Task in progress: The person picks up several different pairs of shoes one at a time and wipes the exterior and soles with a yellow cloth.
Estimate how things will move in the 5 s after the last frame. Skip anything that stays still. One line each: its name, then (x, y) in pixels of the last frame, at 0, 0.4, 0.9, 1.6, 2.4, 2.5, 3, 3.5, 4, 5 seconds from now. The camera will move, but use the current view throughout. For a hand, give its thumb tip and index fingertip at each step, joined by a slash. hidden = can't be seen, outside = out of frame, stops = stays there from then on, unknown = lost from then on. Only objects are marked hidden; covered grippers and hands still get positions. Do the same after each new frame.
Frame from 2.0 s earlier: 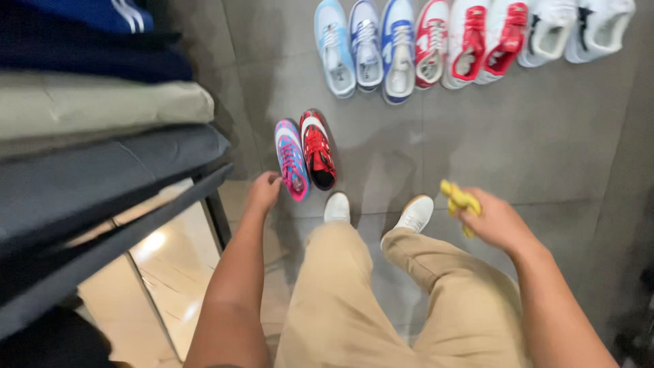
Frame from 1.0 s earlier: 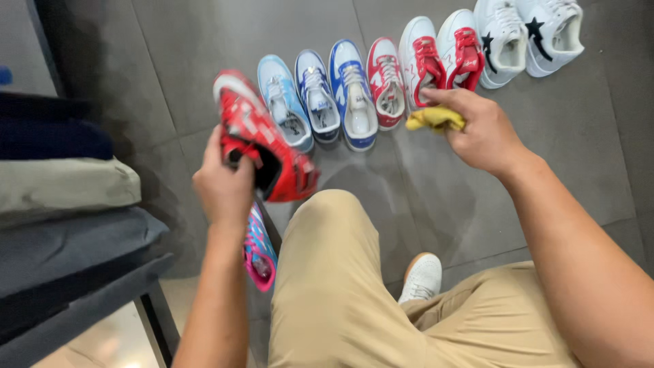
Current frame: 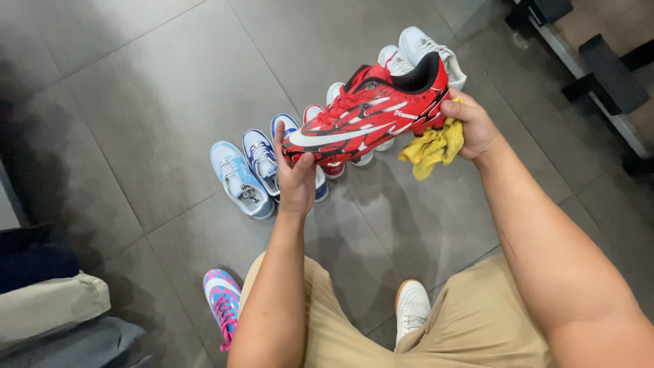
yellow cloth: (433, 146) (424, 138) (449, 92) (426, 74) (437, 91) (442, 90) (443, 86) (331, 148) (440, 109) (490, 47)
red soccer cleat: (366, 112) (348, 111) (339, 108) (351, 111) (356, 120) (359, 120) (359, 114) (369, 128) (362, 126) (363, 112)
left hand: (313, 157)/(283, 128) (298, 149)/(280, 128) (264, 150)/(284, 143) (306, 158)/(293, 136) (293, 169)/(275, 127) (276, 160)/(285, 131) (304, 174)/(286, 132) (334, 170)/(297, 133) (318, 192)/(276, 127) (335, 186)/(289, 129)
right hand: (439, 110)/(424, 89) (426, 104)/(422, 94) (458, 84)/(461, 72) (415, 112)/(417, 73) (449, 75)/(431, 58) (455, 74)/(439, 62) (447, 82)/(446, 72) (340, 179)/(323, 169) (451, 73)/(434, 70) (478, 67)/(499, 42)

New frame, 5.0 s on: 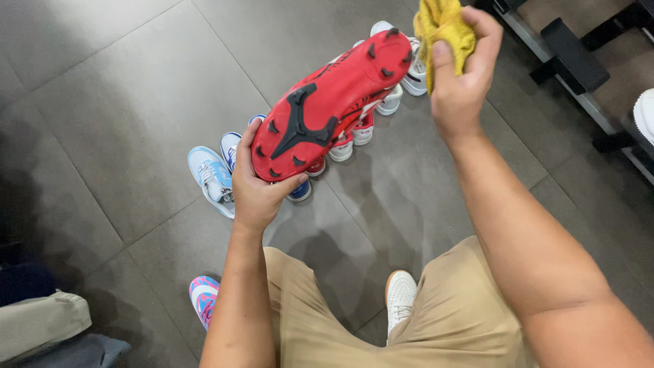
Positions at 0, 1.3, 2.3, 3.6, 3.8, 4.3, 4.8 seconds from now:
yellow cloth: (443, 33) (414, 56) (381, 113) (315, 135) (316, 137) (419, 113) (419, 124)
red soccer cleat: (330, 106) (324, 107) (341, 114) (328, 135) (333, 136) (341, 135) (340, 126)
left hand: (308, 182)/(258, 128) (311, 178)/(257, 127) (327, 185)/(276, 135) (341, 183)/(298, 137) (340, 180)/(298, 137) (265, 145)/(288, 157) (272, 152)/(308, 178)
right hand: (434, 54)/(451, 28) (421, 74)/(420, 66) (390, 117)/(380, 111) (329, 154)/(322, 156) (332, 161)/(318, 162) (399, 88)/(394, 83) (397, 137)/(394, 81)

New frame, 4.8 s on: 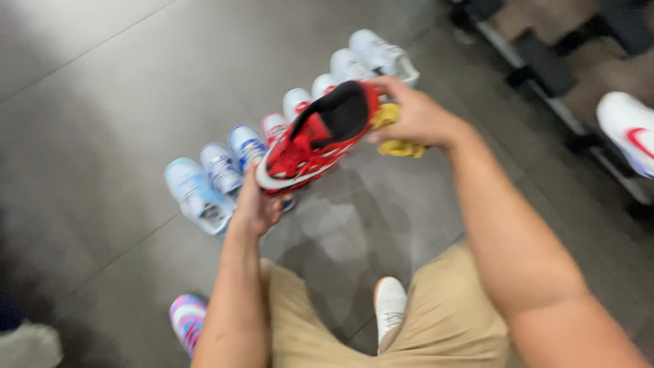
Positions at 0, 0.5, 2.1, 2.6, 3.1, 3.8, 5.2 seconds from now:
yellow cloth: (395, 133) (437, 139) (642, 72) (590, 115) (549, 150) (452, 186) (644, 144)
red soccer cleat: (319, 137) (354, 136) (641, 36) hidden hidden hidden hidden
blue and pink soccer cleat: (189, 323) (189, 323) (189, 323) (189, 323) (189, 323) (179, 367) (544, 137)
left hand: (251, 166)/(289, 190) (274, 157)/(306, 183) unknown
right hand: (374, 147)/(369, 92) (410, 151)/(417, 98) outside unknown

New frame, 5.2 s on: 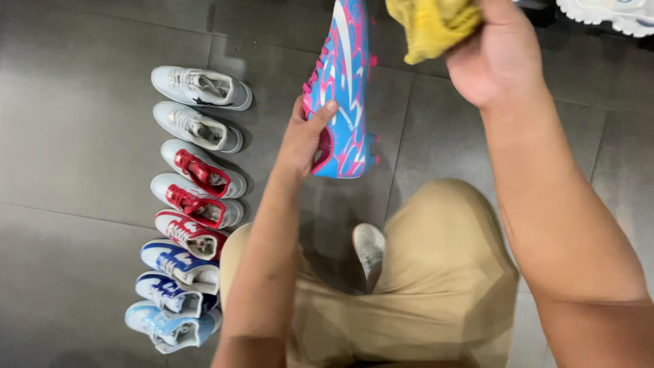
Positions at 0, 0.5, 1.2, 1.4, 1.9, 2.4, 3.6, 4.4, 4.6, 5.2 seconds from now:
yellow cloth: (433, 26) (334, 79) (260, 172) (301, 109) (296, 95) (348, 87) (378, 81) (329, 126) (316, 119) (386, 114)
blue and pink soccer cleat: (342, 90) (328, 155) (221, 136) (219, 152) (266, 166) (312, 162) (337, 162) (282, 142) (272, 147) (300, 138)
left hand: (334, 112)/(326, 102) (334, 163)/(326, 152) (227, 149)/(252, 141) (241, 155)/(247, 139) (257, 178)/(276, 161) (276, 162)/(324, 152) (319, 148)/(343, 147) (283, 140)/(289, 137) (281, 141)/(293, 136) (225, 169)/(241, 128)
right hand: (462, 0)/outside (344, 104)/(325, 80) (291, 185)/(261, 180) (282, 125)/(290, 90) (302, 109)/(288, 112) (335, 103)/(330, 89) (374, 99)/(367, 85) (342, 155)/(319, 116) (336, 185)/(306, 110) (367, 99)/(352, 95)

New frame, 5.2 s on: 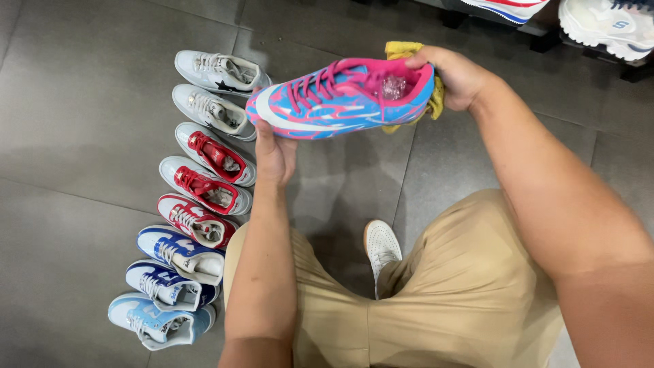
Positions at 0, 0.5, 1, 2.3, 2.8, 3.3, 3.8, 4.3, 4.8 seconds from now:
yellow cloth: (421, 87) (422, 101) (426, 78) (380, 101) (431, 34) outside (399, 44) (335, 174) (327, 169)
blue and pink soccer cleat: (340, 99) (339, 100) (336, 100) (292, 97) outside outside outside stops
left hand: (261, 123)/(274, 91) (263, 132)/(268, 99) (273, 143)/(260, 98) (216, 113)/(243, 107) (230, 154)/(241, 153) (271, 156)/(275, 157) (218, 207)/(214, 198) outside (214, 164)/(212, 161)
right hand: (406, 68)/(388, 68) (401, 63)/(392, 79) (393, 61)/(401, 67) (356, 97)/(346, 70) (420, 6)/(422, 4) outside (410, 26)/(423, 13) (332, 177)/(313, 157) (314, 180)/(312, 166)

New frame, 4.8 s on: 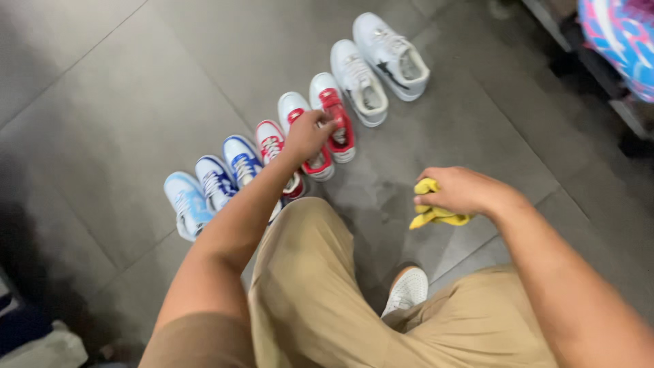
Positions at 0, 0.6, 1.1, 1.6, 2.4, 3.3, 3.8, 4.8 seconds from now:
yellow cloth: (437, 206) (501, 227) (610, 145) outside outside outside outside outside
white sneaker with black star: (390, 56) (394, 54) (442, 90) (622, 198) (622, 239) outside outside (632, 247)
left hand: (336, 129)/(334, 124) (416, 98)/(413, 89) (415, 101)/(409, 99) (560, 137)/(553, 131) (618, 210)/(586, 214) (560, 162)/(601, 180) (586, 190)/(600, 193) (617, 221)/(586, 173)
right hand: (421, 209)/(422, 193) (490, 222)/(489, 204) (645, 150)/(639, 150) outside outside outside outside outside

